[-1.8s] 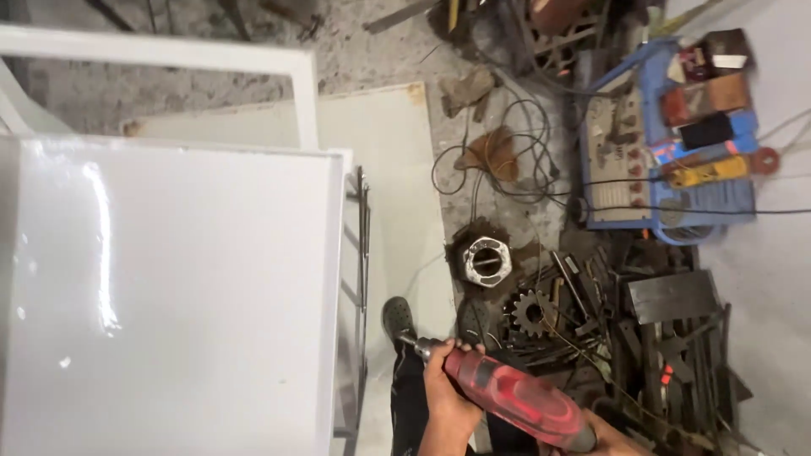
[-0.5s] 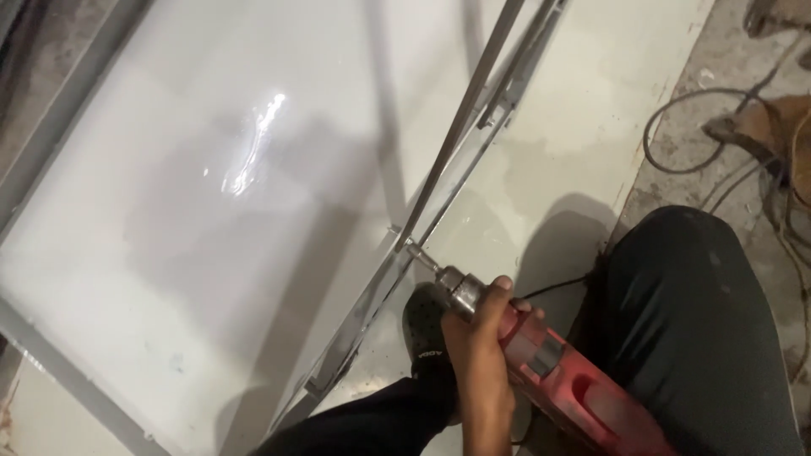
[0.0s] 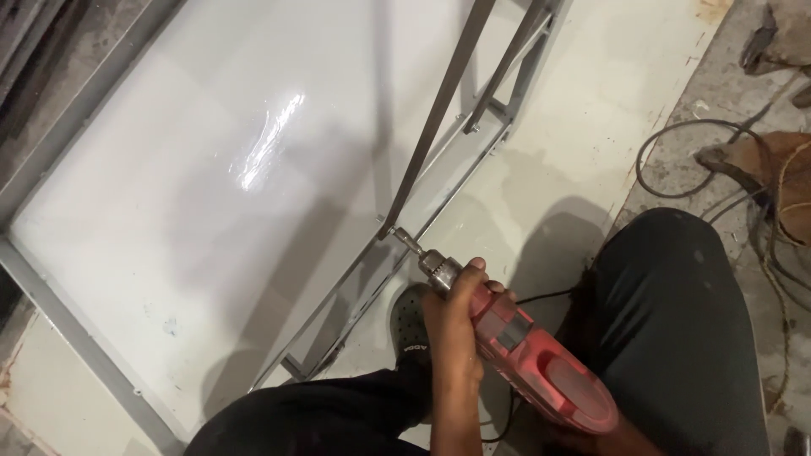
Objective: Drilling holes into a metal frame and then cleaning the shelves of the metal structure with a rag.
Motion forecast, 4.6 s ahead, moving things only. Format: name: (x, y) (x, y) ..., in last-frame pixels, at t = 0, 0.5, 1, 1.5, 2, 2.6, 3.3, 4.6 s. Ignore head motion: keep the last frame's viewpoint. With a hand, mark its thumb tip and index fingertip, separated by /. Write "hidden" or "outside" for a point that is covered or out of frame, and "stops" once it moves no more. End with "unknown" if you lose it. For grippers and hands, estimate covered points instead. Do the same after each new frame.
red iBELL power drill: (530, 355) (517, 355) (496, 363) (496, 371) (503, 357) (499, 360) (528, 336) (534, 352)
left hand: (478, 264)/(483, 273) (464, 265)/(469, 280) (450, 280)/(448, 281) (447, 285)/(448, 290) (444, 275)/(448, 283) (442, 271)/(448, 281) (479, 293)/(490, 278) (483, 305)/(496, 293)

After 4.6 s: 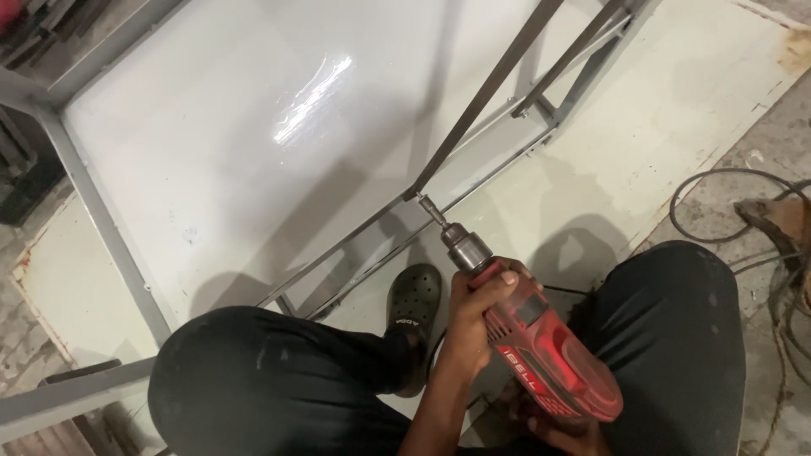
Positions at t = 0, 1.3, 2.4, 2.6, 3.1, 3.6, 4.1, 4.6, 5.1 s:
red iBELL power drill: (539, 345) (536, 329) (537, 336) (537, 333) (552, 340) (597, 357) (628, 347) (630, 334) (621, 272)
small silver screw: (417, 196) (417, 187) hidden hidden (426, 193) (469, 196) hidden hidden hidden
left hand: (510, 280)/(523, 274) (464, 259)/(512, 270) (418, 199)/(439, 187) (419, 201)/(442, 189) (422, 200)/(453, 184) (458, 191)/(476, 198) (501, 175)/(517, 187) (475, 173)/(490, 168) (588, 167)/(585, 173)
right hand: (536, 424)/(535, 389) (540, 414)/(536, 377) (537, 434)/(520, 370) (537, 428)/(524, 371) (555, 452)/(533, 372) outside/(563, 380) outside/(589, 376) outside/(592, 378) (600, 377)/(577, 303)

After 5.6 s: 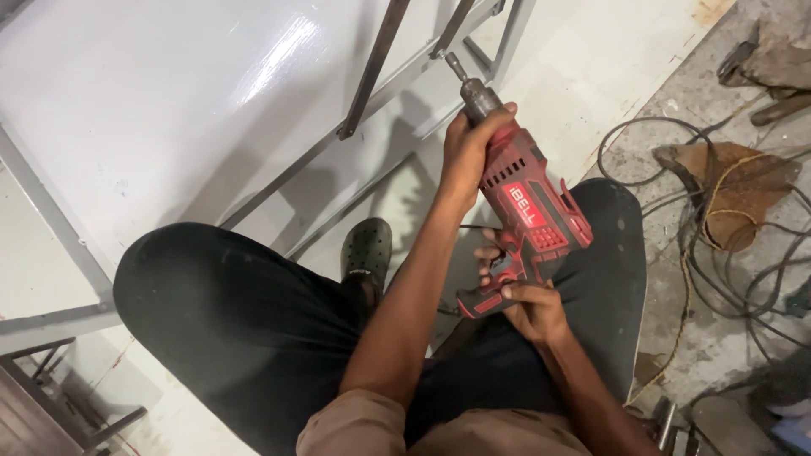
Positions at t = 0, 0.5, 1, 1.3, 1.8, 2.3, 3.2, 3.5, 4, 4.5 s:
red iBELL power drill: (526, 200) (529, 200) (529, 202) (527, 196) (530, 188) (532, 198) (524, 211) (542, 204) (544, 198) (540, 195)
left hand: (508, 110)/(500, 118) (510, 109)/(502, 117) (506, 108)/(500, 116) (505, 104)/(498, 112) (502, 113)/(502, 106) (525, 128)/(537, 136) (512, 146)/(522, 148) (537, 137)/(542, 143) (535, 132)/(545, 136) (530, 127)/(540, 132)
right hand: (510, 297)/(491, 236) (514, 298)/(494, 237) (512, 298)/(494, 236) (510, 293)/(491, 233) (525, 287)/(491, 237) (519, 288)/(489, 237) (526, 305)/(488, 252) (537, 302)/(502, 244) (538, 300)/(499, 240) (532, 295)/(495, 238)

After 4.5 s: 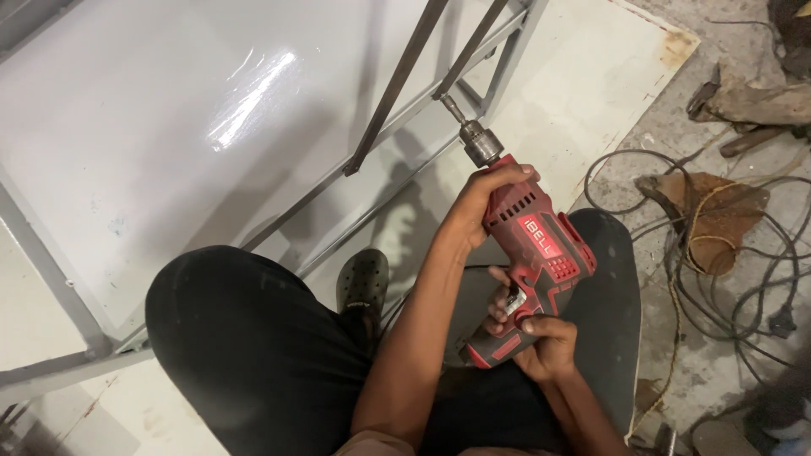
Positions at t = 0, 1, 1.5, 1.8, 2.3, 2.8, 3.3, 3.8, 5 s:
red iBELL power drill: (535, 232) (540, 225) (541, 228) (542, 232) (544, 227) (552, 221) (553, 219) (560, 222) (585, 271)
small silver screw: hidden hidden hidden hidden hidden (450, 89) (447, 83) (449, 90) (451, 138)
left hand: (523, 170)/(532, 173) (531, 166)/(536, 171) (529, 163)/(538, 171) (532, 163)/(541, 174) (537, 160)/(535, 176) (545, 147)/(542, 160) (548, 158)/(543, 166) (526, 149)/(537, 164) (428, 125)/(447, 125)
right hand: (532, 327)/(493, 271) (541, 327)/(501, 273) (534, 325)/(498, 272) (538, 324)/(500, 271) (539, 317)/(501, 268) (555, 313)/(510, 262) (564, 312)/(514, 264) (580, 323)/(548, 273) (615, 371)/(553, 297)

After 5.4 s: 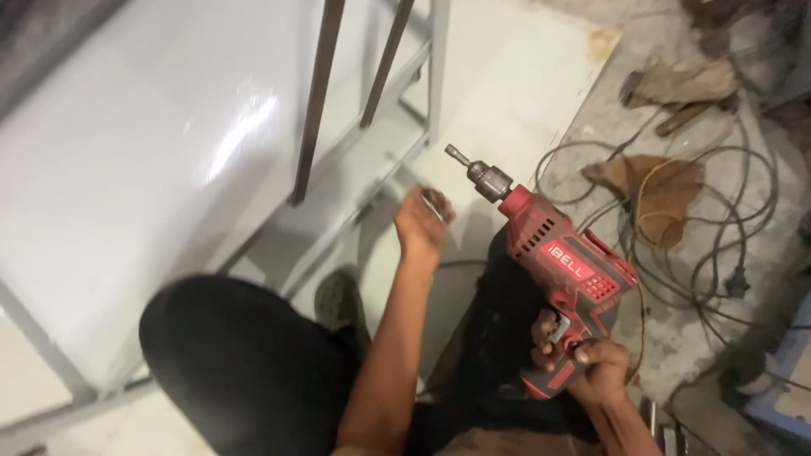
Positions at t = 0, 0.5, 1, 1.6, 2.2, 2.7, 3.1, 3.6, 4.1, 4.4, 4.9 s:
red iBELL power drill: (564, 257) (583, 78) (602, 58) (606, 54) (604, 48) (624, 42) (622, 48) (644, 9) (635, 68) (634, 52) (627, 48)
short dark metal strip: (370, 79) (370, 79) (370, 79) (370, 79) (370, 79) (370, 79) (370, 79) outside outside outside outside
left hand: (420, 186)/(429, 189) outside/(537, 40) outside/(555, 9) outside/(555, 1) outside outside outside outside outside outside outside
right hand: (590, 352)/(553, 316) (580, 209)/(554, 148) (592, 198)/(559, 146) (603, 185)/(576, 118) (645, 122)/(585, 97) (645, 131)/(598, 99) (637, 139)/(602, 109) (665, 125)/(628, 81) (650, 184)/(594, 123) (640, 169)/(595, 109) (636, 161)/(586, 104)

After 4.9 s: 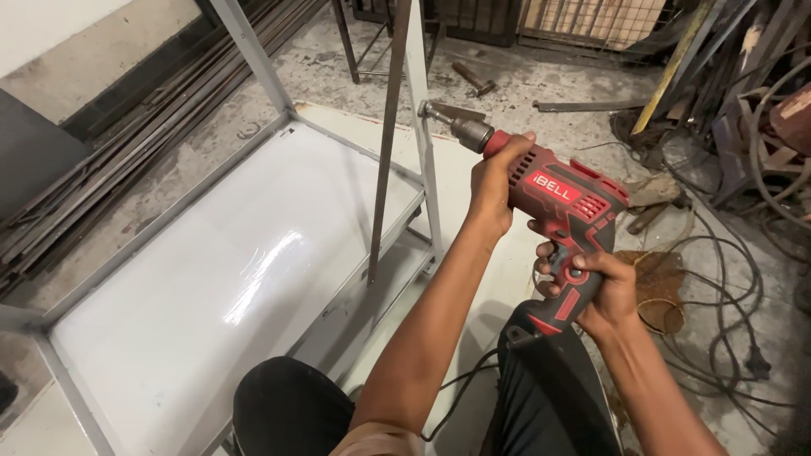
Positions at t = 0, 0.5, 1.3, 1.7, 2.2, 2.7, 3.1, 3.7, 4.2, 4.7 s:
red iBELL power drill: (555, 193) (559, 191) (562, 198) (566, 194) (564, 193) (565, 189) (564, 173) (567, 184) stops
short dark metal strip: (454, 113) (445, 112) (432, 59) (447, 41) (449, 119) (448, 115) (449, 125) (434, 48) stops
left hand: (528, 138)/(531, 145) (519, 127)/(531, 134) (531, 135)/(536, 140) (534, 133)/(538, 138) (540, 133)/(541, 141) (541, 133)/(542, 143) (538, 119)/(537, 129) (541, 127)/(535, 138) (540, 127)/(537, 137) (463, 141)/(506, 138)
right hand: (581, 261)/(541, 227) (578, 262)/(548, 226) (582, 265)/(554, 235) (581, 267)/(553, 234) (587, 263)/(552, 227) (589, 252)/(545, 221) (600, 228)/(553, 206) (602, 237)/(548, 213) (595, 241)/(540, 217) (596, 251)/(538, 223)

